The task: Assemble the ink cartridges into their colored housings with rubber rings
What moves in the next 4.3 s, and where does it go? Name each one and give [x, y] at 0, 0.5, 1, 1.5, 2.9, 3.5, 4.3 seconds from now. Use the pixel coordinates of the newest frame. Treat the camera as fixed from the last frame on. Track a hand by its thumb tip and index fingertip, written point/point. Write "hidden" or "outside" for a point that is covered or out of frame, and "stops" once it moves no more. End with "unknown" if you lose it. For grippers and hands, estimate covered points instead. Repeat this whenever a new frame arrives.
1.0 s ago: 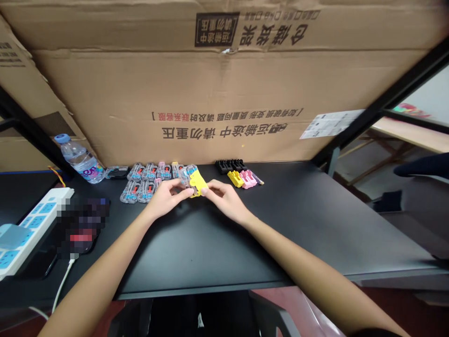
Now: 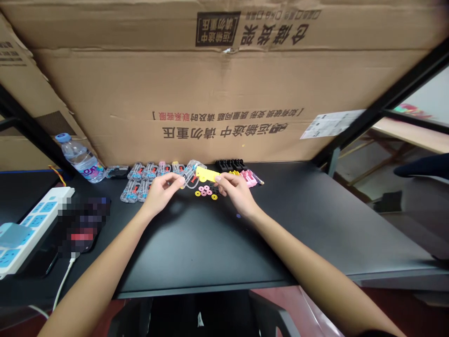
clear cartridge assembled with yellow housing: [198, 174] [191, 180] [201, 179] [206, 171] stops
clear cartridge with yellow cap: [177, 168] [177, 168] [177, 168] [177, 168] [181, 193] [186, 196] [189, 198]
left hand: [187, 180]/[185, 187] [194, 190]/[190, 197] [189, 186]/[189, 195] [180, 191]/[184, 180] [186, 200]/[186, 184] [191, 198]/[189, 184] [188, 190]/[194, 181]
right hand: [213, 177]/[213, 189] [199, 193]/[199, 179] [211, 178]/[210, 177] [217, 176]/[214, 167] [211, 185]/[204, 180] [193, 201]/[184, 192] [198, 190]/[195, 180]

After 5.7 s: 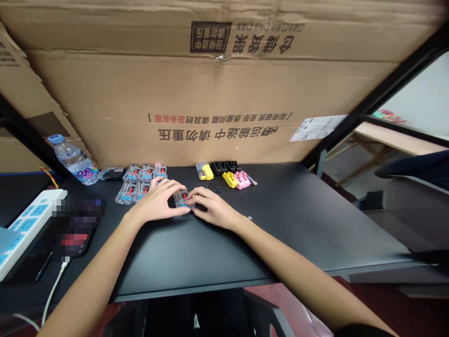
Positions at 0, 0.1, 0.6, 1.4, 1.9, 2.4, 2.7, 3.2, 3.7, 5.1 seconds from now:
clear cartridge with yellow cap: [182, 198] [181, 199] [180, 197] [179, 189] stops
yellow plastic housing: [230, 180] [230, 180] [228, 179] [191, 200] [196, 210] [196, 211] [195, 211] [194, 212] [194, 212] [188, 197]
yellow rubber ring: [209, 198] [209, 198] [209, 198] [209, 198] [209, 198] [208, 203] [207, 201] [199, 205] [198, 205] hidden
left hand: [187, 210]/[186, 194] [186, 210]/[185, 194] [179, 205]/[184, 188] [196, 212]/[194, 191] [199, 228]/[200, 204] [198, 227]/[199, 204] [197, 226]/[199, 203] [198, 226]/[198, 204] [198, 227]/[198, 203] [191, 207]/[188, 189]
right hand: [193, 207]/[186, 207] [193, 209]/[185, 209] [228, 173]/[229, 175] [194, 194]/[195, 201] [209, 196]/[209, 199] [210, 203]/[208, 204] [211, 203]/[209, 206] [197, 205]/[194, 205] [195, 205]/[194, 206] [199, 202]/[191, 201]

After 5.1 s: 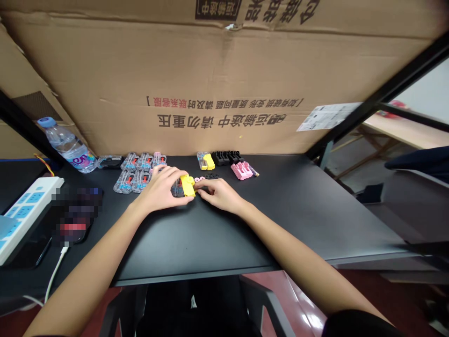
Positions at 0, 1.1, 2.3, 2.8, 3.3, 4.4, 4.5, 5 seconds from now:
clear cartridge with yellow cap: [177, 186] [177, 186] [177, 186] [177, 186] [177, 186] [186, 183] [186, 182] [181, 178]
yellow plastic housing: [188, 186] [187, 179] [192, 185] [190, 181] [200, 177] stops
left hand: [191, 197]/[189, 179] [189, 185]/[189, 172] [192, 184]/[198, 185] [194, 193]/[189, 172] [183, 199]/[183, 169] [192, 196]/[192, 166] [192, 195]/[190, 164] [190, 190]/[186, 160]
right hand: [199, 191]/[191, 191] [200, 183]/[197, 182] [199, 187]/[197, 188] [197, 182]/[192, 172] [199, 178]/[199, 181] [198, 176]/[198, 176] [199, 175]/[198, 177] [196, 179]/[197, 181]

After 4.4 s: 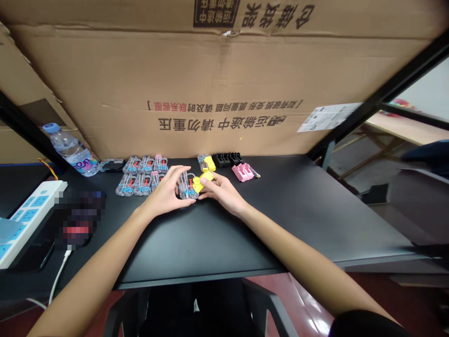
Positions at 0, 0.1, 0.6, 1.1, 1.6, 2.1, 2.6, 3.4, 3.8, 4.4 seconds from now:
clear cartridge with yellow cap: [187, 185] [186, 185] [182, 181] [182, 183] [182, 183] [181, 183] [186, 174] [183, 174] stops
left hand: [193, 198]/[193, 168] [193, 197]/[191, 167] [191, 192]/[187, 163] [190, 195]/[191, 165] [190, 196]/[191, 166] [189, 196]/[191, 165] [189, 180]/[188, 181] [188, 176]/[185, 184] stops
right hand: [199, 179]/[199, 179] [199, 178]/[199, 179] [197, 182]/[198, 184] [196, 191]/[193, 194] [195, 191]/[193, 195] [194, 190]/[193, 195] [195, 186]/[195, 192] [194, 188]/[196, 194] [193, 189]/[196, 193] [192, 189]/[197, 197]

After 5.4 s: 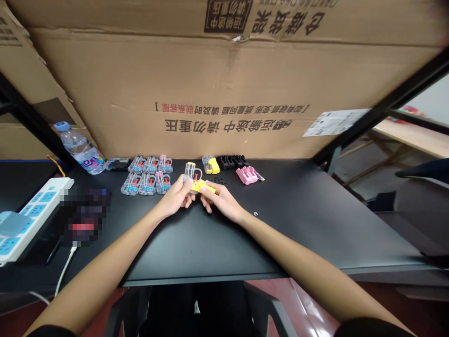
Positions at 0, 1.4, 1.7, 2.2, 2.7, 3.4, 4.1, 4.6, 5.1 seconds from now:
clear cartridge with yellow cap: [192, 175] [198, 194] [196, 189] [193, 181] [194, 184] [198, 168] [193, 171] [189, 178] [187, 176]
yellow plastic housing: [203, 187] [205, 189] [205, 185] [210, 176] [205, 182] [205, 175] [202, 176] [194, 182] [192, 178]
left hand: [195, 178]/[192, 186] [199, 186]/[188, 193] [196, 180]/[191, 185] [191, 173]/[188, 179] [195, 181]/[193, 178] [196, 179]/[190, 168] [197, 185]/[193, 188] [187, 186]/[179, 194] [184, 186]/[177, 192]
right hand: [199, 187]/[202, 197] [202, 185]/[202, 188] [206, 179]/[206, 178] [215, 172]/[213, 173] [208, 181]/[206, 177] [208, 177]/[214, 168] [206, 181]/[211, 166] [200, 192]/[195, 190] [196, 202]/[187, 196]

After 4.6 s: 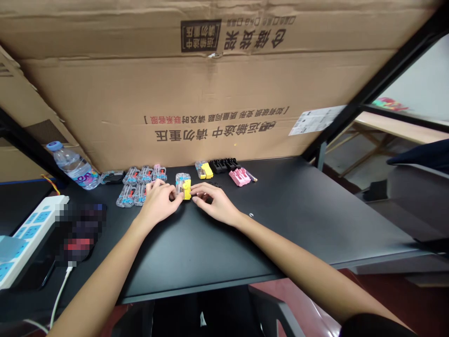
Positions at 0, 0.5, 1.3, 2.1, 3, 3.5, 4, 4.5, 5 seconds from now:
clear cartridge with yellow cap: [182, 185] [181, 184] [190, 171] stops
yellow plastic housing: [187, 189] [185, 186] [194, 172] stops
clear cartridge with pink cap: hidden hidden [158, 189] [175, 194] [174, 194] [175, 196] [162, 190] stops
pink plastic housing: [237, 178] [237, 178] [237, 178] [232, 173] [203, 195] [196, 208] stops
pink rubber ring: hidden hidden hidden [199, 193] [197, 194] [196, 195] [196, 200] [194, 203] [194, 204]
left hand: [181, 194]/[174, 202] [178, 194]/[172, 201] [166, 185]/[167, 175] [176, 191]/[179, 190] [164, 192]/[179, 188] [186, 195]/[187, 191] [197, 216]/[194, 202] [195, 210]/[191, 205] [194, 211]/[191, 206]
right hand: [194, 198]/[189, 197] [191, 208]/[182, 204] [193, 196]/[187, 187] [225, 169]/[223, 167] [202, 187]/[205, 194] [196, 194]/[197, 199] [199, 197]/[196, 196] [199, 200]/[197, 201] [201, 198]/[196, 201]

